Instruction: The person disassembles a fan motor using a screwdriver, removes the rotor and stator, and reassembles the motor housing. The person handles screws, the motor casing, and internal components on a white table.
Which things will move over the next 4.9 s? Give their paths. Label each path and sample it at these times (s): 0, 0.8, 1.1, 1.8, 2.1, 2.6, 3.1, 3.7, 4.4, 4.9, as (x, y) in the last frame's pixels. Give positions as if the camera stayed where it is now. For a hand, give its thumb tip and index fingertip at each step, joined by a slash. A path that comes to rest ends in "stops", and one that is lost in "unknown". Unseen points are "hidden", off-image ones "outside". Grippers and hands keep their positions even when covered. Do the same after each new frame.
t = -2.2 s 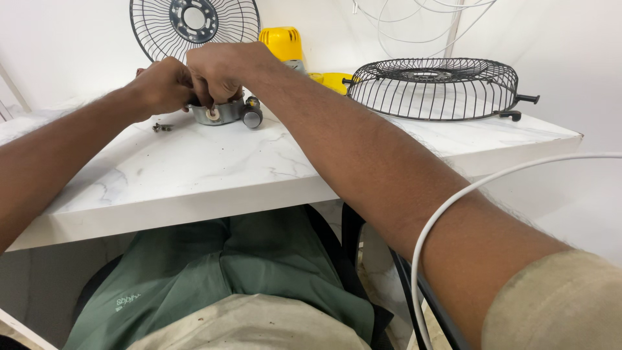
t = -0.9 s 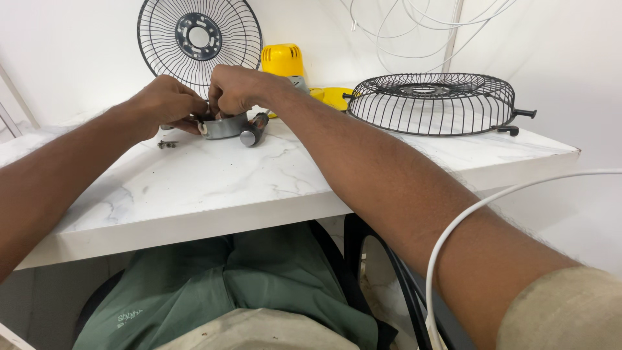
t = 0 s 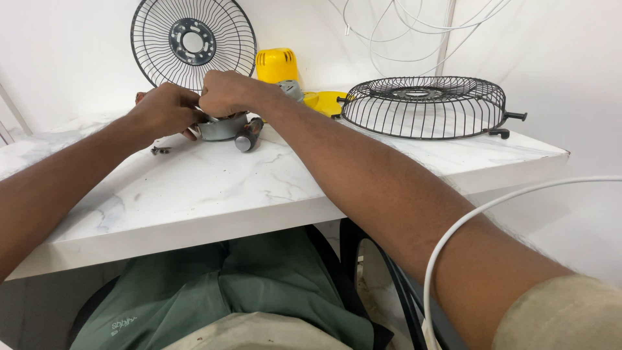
grey metal motor housing cup: (223, 127) (198, 130) (211, 129) (217, 133) (214, 108) (213, 113) (214, 126) (211, 105) (219, 80) (222, 75)
copper-wound motor stator: (143, 99) (143, 99) (143, 99) (143, 99) (143, 99) (143, 99) (143, 99) (158, 112) (154, 116) (146, 119)
left hand: (203, 116)/(208, 114) (181, 113)/(191, 113) (175, 91)/(174, 92) (170, 154)/(177, 142) (176, 147)/(180, 144) (173, 121)/(177, 123) (125, 108)/(133, 95) (170, 133)/(146, 86) (165, 127)/(140, 94) (150, 122)/(138, 94)
right hand: (220, 107)/(220, 114) (253, 109)/(255, 103) (247, 86)/(251, 87) (196, 143)/(204, 132) (199, 79)/(202, 80) (222, 86)/(231, 88) (196, 129)/(220, 112) (204, 126)/(221, 95) (202, 51)/(217, 76) (226, 44)/(213, 80)

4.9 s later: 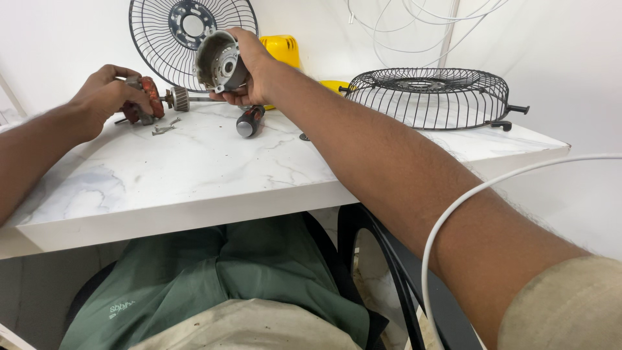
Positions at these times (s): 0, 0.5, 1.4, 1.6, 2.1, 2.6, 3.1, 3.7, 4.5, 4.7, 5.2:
grey metal motor housing cup: (221, 62) (217, 63) (226, 57) (220, 59) (220, 59) (214, 59) (217, 68) (268, 86) (278, 93) (249, 66) (244, 49)
copper-wound motor stator: (142, 100) (144, 114) stops
rotor with steel shaft: (180, 99) (180, 99) (180, 99) (180, 99) (180, 99) (180, 99) (180, 99) (185, 100) (191, 77) (188, 60) (189, 64)
left hand: (145, 109)/(133, 80) (163, 90)/(153, 63) (208, 86)/(202, 68) (203, 87)/(199, 73) (205, 73)/(205, 70) (196, 66)/(200, 64) (205, 87)/(207, 84) (194, 103)/(191, 83) (200, 78)/(181, 62) (175, 40)/(188, 52) (179, 43)/(189, 60)
right hand: (226, 30)/(211, 67) (223, 34)/(207, 66) (234, 5)/(211, 57) (217, 10)/(206, 66) (221, 20)/(205, 72) (216, 23)/(200, 69) (218, 35)/(209, 74) (241, 83)/(268, 65) (238, 101)/(279, 82) (223, 27)/(245, 60) (255, 4)/(237, 57)

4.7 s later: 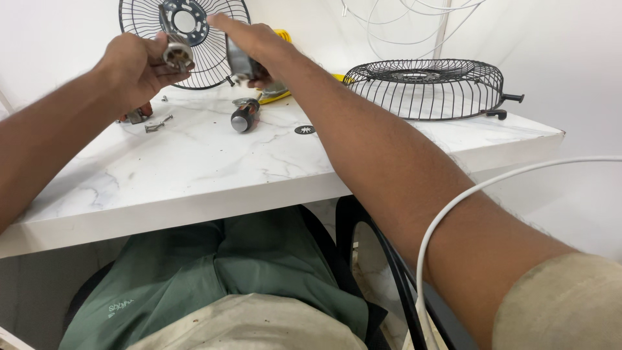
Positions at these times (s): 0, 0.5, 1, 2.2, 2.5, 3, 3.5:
grey metal motor housing cup: (241, 60) (236, 43) (227, 53) (214, 63) (238, 62) (212, 95) (213, 110)
rotor with steel shaft: (177, 54) (178, 59) (173, 48) (199, 57) (171, 44) (148, 74) (166, 109)
left hand: (164, 35)/(178, 47) (168, 38)/(180, 56) (172, 42)/(170, 34) (198, 58)/(193, 49) (156, 28)/(163, 38) (149, 51)/(167, 64) (181, 92)/(169, 105)
right hand: (212, 20)/(237, 54) outside/(228, 51) (235, 4)/(219, 59) (217, 26)/(203, 55) (219, 34)/(236, 59) (178, 85)/(210, 91) (190, 91)/(212, 88)

